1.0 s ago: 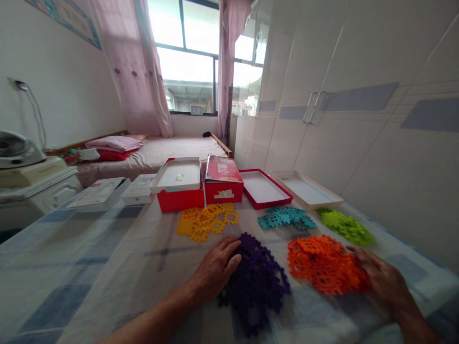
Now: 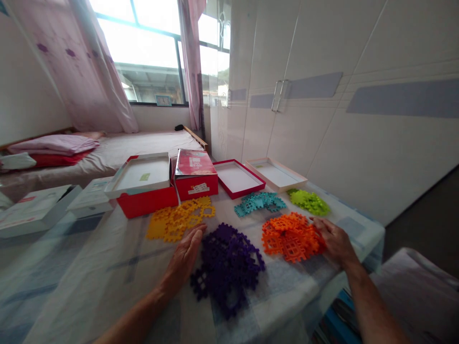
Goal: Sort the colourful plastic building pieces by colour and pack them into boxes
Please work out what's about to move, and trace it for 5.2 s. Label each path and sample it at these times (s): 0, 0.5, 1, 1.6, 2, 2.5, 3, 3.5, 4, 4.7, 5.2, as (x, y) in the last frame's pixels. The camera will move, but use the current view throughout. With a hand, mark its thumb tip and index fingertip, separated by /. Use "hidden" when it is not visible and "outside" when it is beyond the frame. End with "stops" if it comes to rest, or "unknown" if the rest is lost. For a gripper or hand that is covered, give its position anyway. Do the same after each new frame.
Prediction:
bunch of orange building pieces: (296, 235) (296, 235) (293, 230) (292, 228) (294, 225) (301, 226) (308, 226) (313, 226) (314, 222) (307, 209) (282, 185)
right hand: (315, 220)/(309, 219) (291, 243)/(294, 217) (294, 229)/(290, 222) (287, 234)/(290, 216) (295, 229)/(295, 215) (302, 222)/(304, 209) (309, 215)/(314, 205) (316, 213)/(323, 203) (314, 211)/(321, 201) (309, 196)/(314, 189) unknown

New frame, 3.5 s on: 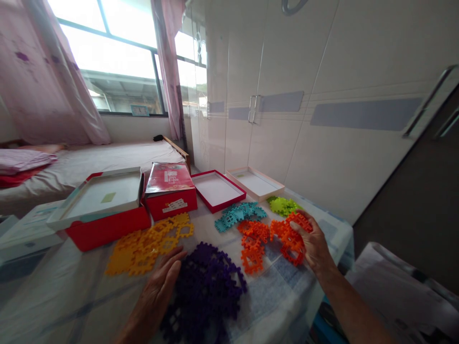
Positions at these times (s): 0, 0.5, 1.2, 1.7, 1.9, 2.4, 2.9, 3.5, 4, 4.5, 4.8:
bunch of orange building pieces: (292, 234) (292, 230) (285, 217) (262, 193) (255, 186) stops
bunch of orange building pieces: (255, 234) (255, 234) (255, 234) (255, 234) (255, 234) (255, 234) (250, 234) (256, 224) (252, 183) stops
right hand: (293, 221)/(299, 210) (291, 220)/(297, 208) (285, 205)/(290, 197) unknown

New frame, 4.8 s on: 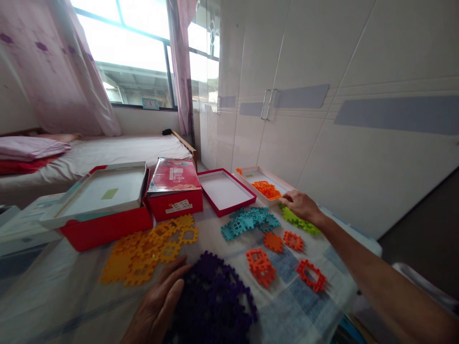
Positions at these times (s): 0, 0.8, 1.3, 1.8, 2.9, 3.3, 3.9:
bunch of orange building pieces: (261, 267) (261, 267) (264, 268) (261, 265) (262, 266) (259, 267) (270, 250)
right hand: (281, 202)/(281, 205) (274, 251)/(276, 237) (263, 260)/(261, 254) (256, 274)/(255, 261) (258, 274)/(254, 266) (260, 275)/(252, 269) (266, 256)/(264, 247)

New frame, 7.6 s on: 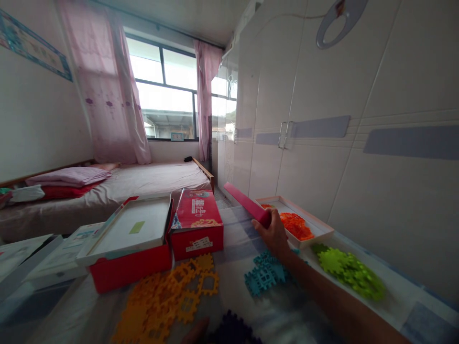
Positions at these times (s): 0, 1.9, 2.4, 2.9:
flat red box lid: (247, 204) (294, 214) (294, 214) (316, 230)
right hand: (256, 219)/(264, 212) (294, 228)/(301, 216) stops

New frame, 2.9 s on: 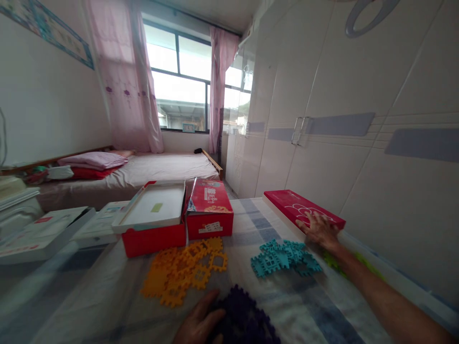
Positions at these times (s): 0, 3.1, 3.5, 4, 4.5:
bunch of teal building pieces: (285, 254) (285, 254) (285, 254) (284, 263) (277, 194)
right hand: (300, 220)/(306, 212) (308, 209)/(307, 208) (271, 267)/(271, 241) (276, 265)/(274, 253) (274, 196)/(277, 186)

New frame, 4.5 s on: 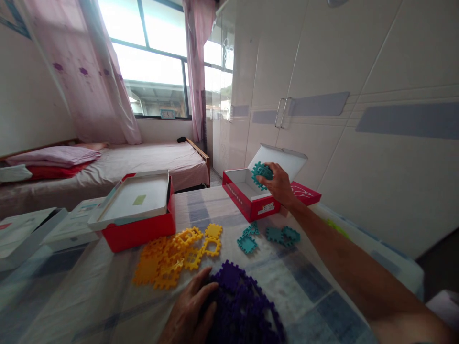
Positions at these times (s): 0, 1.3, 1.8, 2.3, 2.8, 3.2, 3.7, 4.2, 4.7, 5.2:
bunch of teal building pieces: (261, 174) (249, 192) stops
bunch of teal building pieces: (283, 235) (275, 234) (258, 192) stops
bunch of teal building pieces: (249, 240) (249, 240) (249, 240) (249, 240) (244, 240) (243, 243) (249, 240) (257, 188) (253, 191) (253, 191)
right hand: (259, 177)/(261, 167) (279, 237)/(277, 236) (266, 187)/(268, 178) (262, 232)/(260, 222) (243, 249)/(244, 229) (238, 253)/(241, 231) (247, 243)/(241, 237) (255, 191)/(250, 184) (290, 163)/(314, 159) (282, 151)/(286, 153)

